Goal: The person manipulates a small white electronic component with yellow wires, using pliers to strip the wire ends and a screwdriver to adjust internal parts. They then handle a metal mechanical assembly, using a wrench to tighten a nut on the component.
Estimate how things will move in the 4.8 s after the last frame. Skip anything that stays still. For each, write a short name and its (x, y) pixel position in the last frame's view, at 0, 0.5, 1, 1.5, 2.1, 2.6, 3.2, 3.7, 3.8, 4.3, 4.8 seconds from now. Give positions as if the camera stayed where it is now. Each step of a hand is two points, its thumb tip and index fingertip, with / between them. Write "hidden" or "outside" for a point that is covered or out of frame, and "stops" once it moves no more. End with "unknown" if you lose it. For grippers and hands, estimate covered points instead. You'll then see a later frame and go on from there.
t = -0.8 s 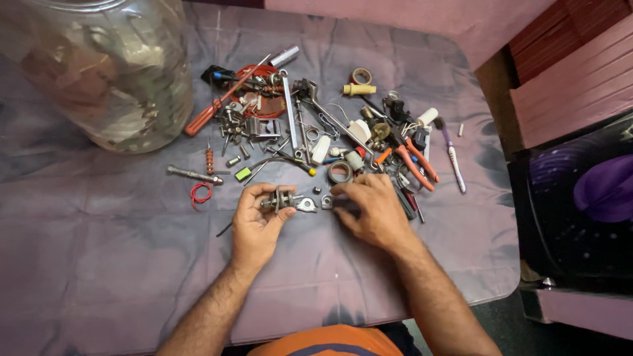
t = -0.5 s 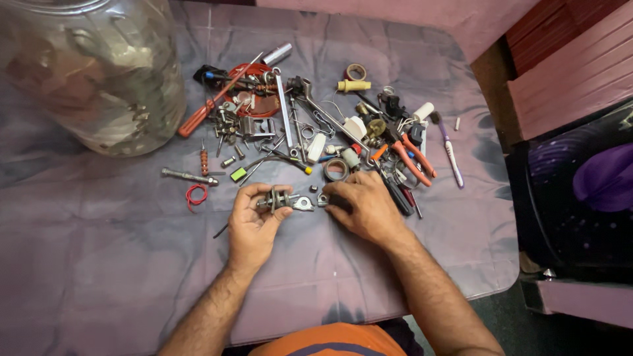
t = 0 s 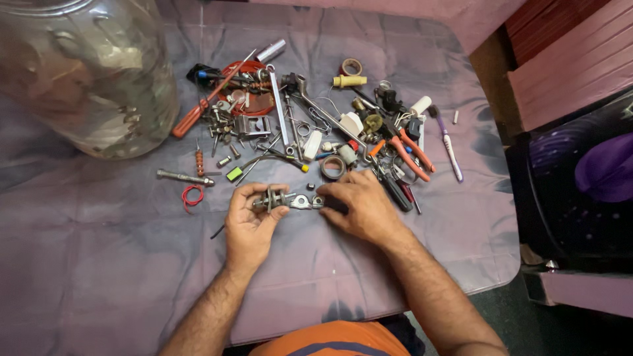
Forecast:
metal bolt assembly with round clamp plates: (273, 199) (273, 199) (275, 201) (290, 202) (297, 199) (296, 198) (300, 193) stops
left hand: (284, 209)/(267, 188) (284, 209)/(267, 188) (287, 212)/(272, 190) (294, 222)/(279, 189) (277, 200)/(273, 198) (281, 207)/(274, 193) (285, 208)/(282, 198) (285, 206)/(280, 189) (284, 201)/(279, 186) (284, 205)/(273, 181) (285, 202)/(278, 190)
right hand: (323, 213)/(321, 191) (312, 215)/(311, 193) (311, 211)/(314, 189) (312, 203)/(311, 197) (316, 200)/(314, 193) (317, 200)/(312, 193) (322, 194)/(316, 189) stops

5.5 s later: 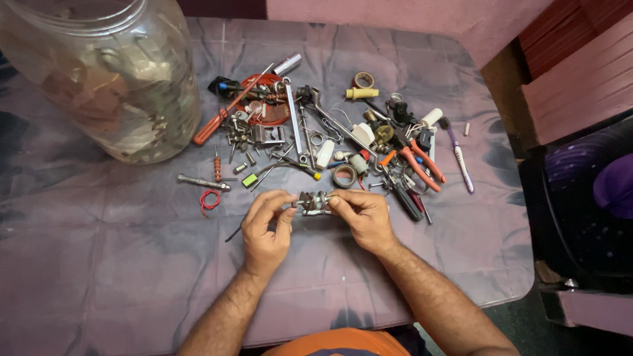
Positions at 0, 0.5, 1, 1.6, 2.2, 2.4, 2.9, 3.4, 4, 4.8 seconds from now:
metal bolt assembly with round clamp plates: (313, 201) (312, 201) (311, 203) (313, 203) (313, 201) (314, 203) (315, 199) (342, 180) (342, 181) (348, 181)
small silver hex nut: (294, 204) (292, 203) (291, 205) (292, 204) (292, 202) (290, 204) hidden hidden (309, 192) hidden
left hand: (294, 207)/(292, 197) (294, 207)/(292, 197) (295, 209)/(290, 198) (297, 210)/(287, 192) (292, 213)/(283, 190) (294, 207)/(290, 195) (289, 207)/(287, 197) (298, 202)/(297, 195) (303, 188)/(304, 181) (325, 199)/(325, 190)
right hand: (335, 200)/(328, 198) (333, 202)/(326, 200) (332, 203)/(326, 201) (333, 203)/(326, 201) (334, 201)/(327, 200) (334, 202)/(327, 200) (336, 201)/(329, 197) (357, 184)/(350, 181) (358, 185)/(351, 184) (366, 184)/(358, 181)

